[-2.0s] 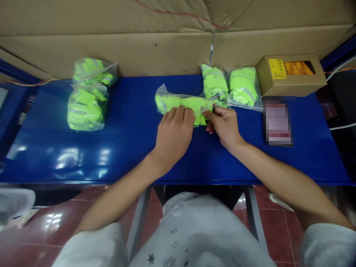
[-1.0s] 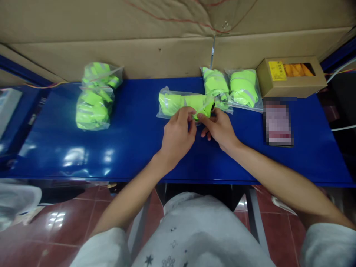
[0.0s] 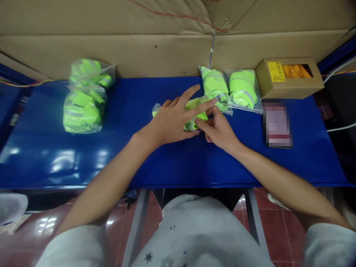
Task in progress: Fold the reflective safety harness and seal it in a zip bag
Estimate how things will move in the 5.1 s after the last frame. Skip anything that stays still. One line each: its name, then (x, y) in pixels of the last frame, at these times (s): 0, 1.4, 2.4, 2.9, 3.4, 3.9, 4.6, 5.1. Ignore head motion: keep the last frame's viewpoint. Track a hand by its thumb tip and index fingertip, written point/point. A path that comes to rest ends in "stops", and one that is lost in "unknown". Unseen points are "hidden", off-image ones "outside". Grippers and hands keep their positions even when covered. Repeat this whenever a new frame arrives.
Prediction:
zip bag with neon reflective harness: (188, 114) (183, 129) (179, 135) (180, 149) (195, 150) (191, 147) (196, 159) (196, 151)
left hand: (195, 130)/(211, 102) (200, 136)/(195, 114) (202, 135)/(198, 106) (192, 113)/(192, 116) (201, 122)/(201, 112) (200, 122)/(193, 123) (208, 136)/(206, 133) (205, 129)/(205, 123)
right hand: (192, 119)/(206, 118) (193, 122)/(200, 126) (191, 129)/(190, 123) (197, 131)/(185, 128) (204, 130)/(210, 133) (205, 119)/(206, 123) (223, 153)/(221, 149) (212, 130)/(212, 134)

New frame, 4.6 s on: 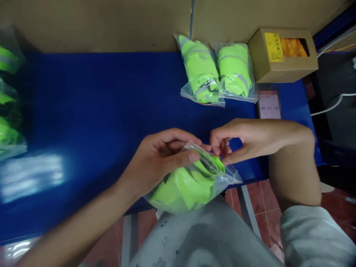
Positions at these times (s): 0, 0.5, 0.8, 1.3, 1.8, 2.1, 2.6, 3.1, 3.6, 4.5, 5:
zip bag with neon reflective harness: (189, 182) (188, 170) (190, 172) (192, 174) (188, 176) (183, 175) (178, 164) (170, 175) (175, 157) (181, 153) (184, 159)
left hand: (204, 152)/(199, 145) (198, 140)/(195, 127) (198, 140)/(199, 132) (199, 143)/(196, 121) (198, 139)/(198, 143) (192, 133)/(189, 140) (175, 119)/(181, 128) (179, 121)/(186, 130) (165, 113)/(174, 124) (167, 116)/(168, 120) (172, 120)/(174, 118)
right hand: (221, 164)/(218, 159) (205, 135)/(206, 140) (203, 132)/(211, 141) (201, 137)/(203, 136) (205, 145)/(202, 145) (208, 157)/(204, 142) (187, 161)/(175, 138) (184, 168)/(184, 164) (187, 139)/(188, 128) (202, 129)/(207, 127) (206, 133)/(211, 131)

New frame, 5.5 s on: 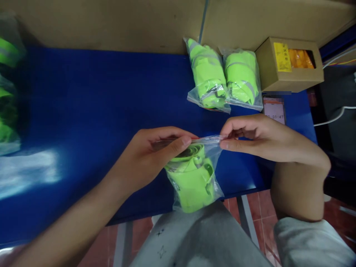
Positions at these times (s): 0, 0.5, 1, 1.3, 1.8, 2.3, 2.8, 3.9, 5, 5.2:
zip bag with neon reflective harness: (193, 176) (197, 178) (198, 182) (195, 187) (197, 183) (205, 173) (205, 175) (202, 183) (199, 192) (199, 190)
left hand: (196, 137)/(197, 140) (201, 149)/(198, 147) (202, 151)/(201, 153) (201, 151)/(201, 154) (202, 150)/(201, 155) (186, 144)/(185, 151) (189, 146)/(186, 156) (196, 154)/(194, 158) (196, 162)/(196, 167) (195, 158)/(194, 166)
right hand: (218, 149)/(222, 146) (214, 150)/(217, 147) (210, 153)/(215, 151) (207, 157)/(209, 156) (208, 154)/(212, 155) (216, 147)/(218, 144) (217, 149)/(204, 136) (205, 151)/(204, 150) (200, 159)/(201, 162) (202, 158)/(203, 157)

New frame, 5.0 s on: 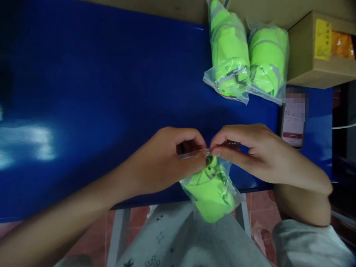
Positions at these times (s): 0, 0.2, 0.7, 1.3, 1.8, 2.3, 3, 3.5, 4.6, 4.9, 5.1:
zip bag with neon reflective harness: (209, 188) (209, 187) (204, 183) (205, 180) (206, 178) (206, 177) (216, 154) (226, 146) (207, 167) (218, 152) (224, 129)
left hand: (207, 155)/(207, 161) (206, 151)/(204, 159) (198, 142)/(199, 153) (192, 139)/(197, 144) (188, 139)/(194, 143) (196, 138)/(201, 144) (197, 123)/(192, 132) (201, 117)/(199, 123) (209, 128)/(201, 133) (213, 133)/(207, 91) (226, 170)/(222, 98)
right hand: (212, 152)/(213, 155) (215, 151)/(215, 151) (207, 146)/(209, 146) (206, 146)/(210, 144) (210, 144)/(211, 139) (208, 145)/(209, 141) (232, 114)/(233, 115) (259, 100)/(262, 104) (225, 133)/(229, 134) (248, 116)/(252, 121) (293, 96)/(287, 104)

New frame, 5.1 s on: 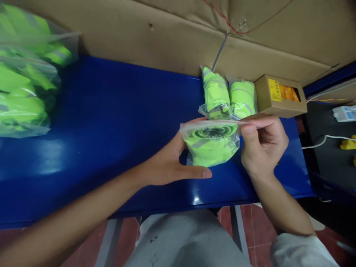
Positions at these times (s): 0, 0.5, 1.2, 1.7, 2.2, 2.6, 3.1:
zip bag with neon reflective harness: (210, 143) (197, 134) (206, 137) (170, 96) (255, 92) (239, 100) (218, 102)
zip bag with neon reflective harness: (216, 94) (216, 94) (216, 94) (216, 94) (216, 94) (197, 110) (147, 144)
left hand: (212, 171)/(209, 124) (181, 137)/(184, 120) (204, 136)/(200, 126) (167, 97)/(170, 98) (200, 98)/(190, 92) (193, 117)/(181, 94) (132, 156)/(133, 131)
right hand: (243, 125)/(243, 129) (194, 171)/(196, 127) (225, 115)/(208, 113) (210, 134)/(202, 118) (266, 101)/(249, 95) (249, 102)/(238, 100) (211, 121)/(216, 100)

